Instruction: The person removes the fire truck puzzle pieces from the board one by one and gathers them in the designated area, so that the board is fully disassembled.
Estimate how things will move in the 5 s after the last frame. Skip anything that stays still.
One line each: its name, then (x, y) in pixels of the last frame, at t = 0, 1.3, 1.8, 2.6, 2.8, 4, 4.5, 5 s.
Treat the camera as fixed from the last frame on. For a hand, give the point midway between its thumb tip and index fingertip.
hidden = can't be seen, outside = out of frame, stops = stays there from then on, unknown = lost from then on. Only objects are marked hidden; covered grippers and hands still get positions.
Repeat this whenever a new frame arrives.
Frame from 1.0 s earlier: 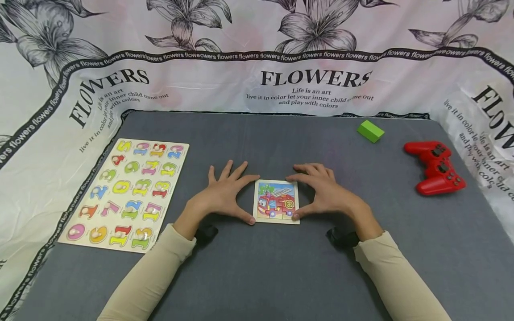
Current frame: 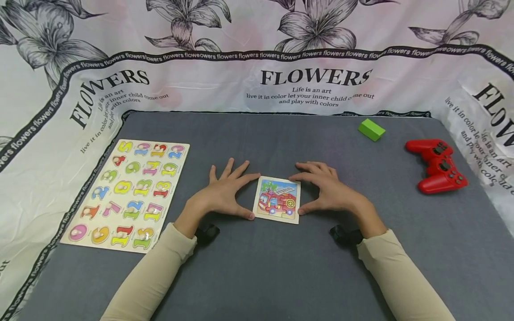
green and blue corner puzzle piece: (267, 185) (274, 179) stops
right hand: (297, 195) (294, 190) (290, 185) (281, 179) (281, 179) (281, 179) stops

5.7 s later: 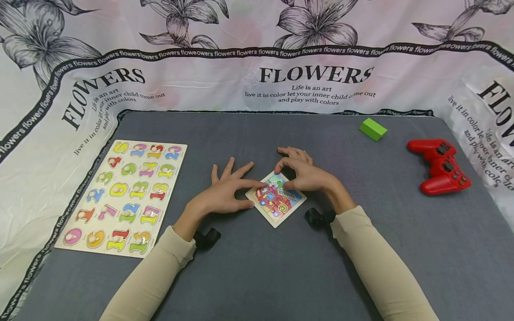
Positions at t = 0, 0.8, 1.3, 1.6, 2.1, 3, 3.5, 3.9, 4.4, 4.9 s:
green and blue corner puzzle piece: (276, 179) (276, 179) (276, 179) (275, 178) (277, 171) (286, 137) stops

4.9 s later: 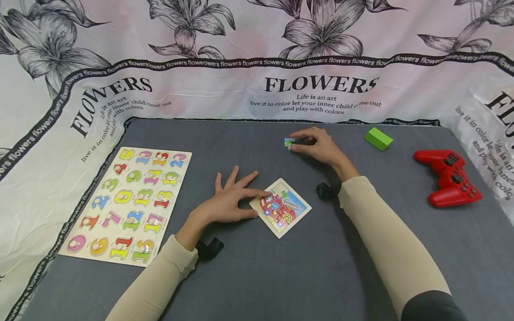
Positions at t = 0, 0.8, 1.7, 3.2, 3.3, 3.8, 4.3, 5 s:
blue edge puzzle piece with green tab: (288, 197) (288, 197) (279, 189) stops
blue corner puzzle piece with ladder: (298, 207) (298, 207) (291, 191) stops
right hand: (295, 144) (301, 200) (300, 188) (281, 189) stops

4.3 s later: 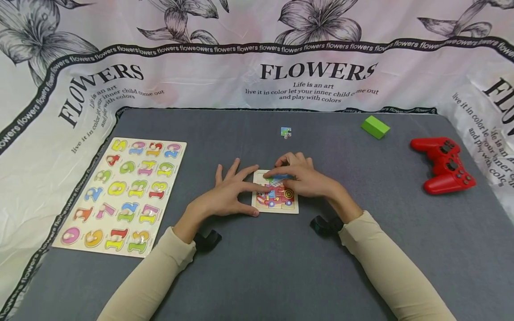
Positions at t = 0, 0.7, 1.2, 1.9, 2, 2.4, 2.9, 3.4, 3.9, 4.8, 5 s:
blue edge puzzle piece with green tab: (275, 179) (275, 179) (275, 179) (275, 179) (275, 179) (275, 179) (276, 178) (275, 177) (277, 174) (304, 139) (306, 135)
right hand: (278, 179) (279, 180) (279, 180) (279, 180) (279, 181) (277, 182) (277, 178) (280, 176) (280, 171) (309, 137) (312, 132)

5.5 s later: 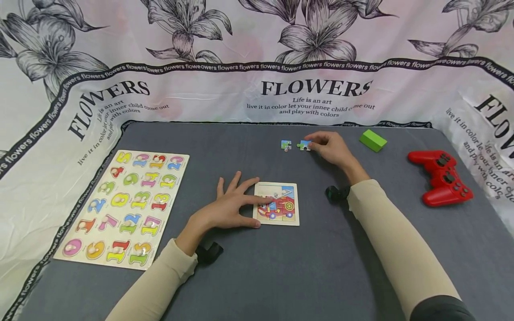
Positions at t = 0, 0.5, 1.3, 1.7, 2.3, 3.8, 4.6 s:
right hand: (310, 142) (309, 146) (309, 146) (309, 145) (312, 142) (289, 200) (289, 198)

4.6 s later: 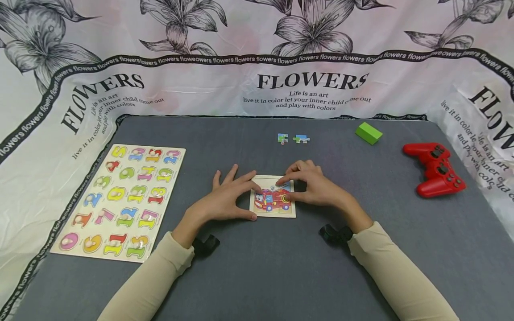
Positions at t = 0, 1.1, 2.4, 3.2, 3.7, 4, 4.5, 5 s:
blue corner puzzle piece with ladder: (284, 185) (284, 185) (285, 184) (296, 171) (318, 153) (322, 146) stops
right hand: (286, 191) (286, 191) (286, 186) (299, 172) (321, 153) (325, 146) stops

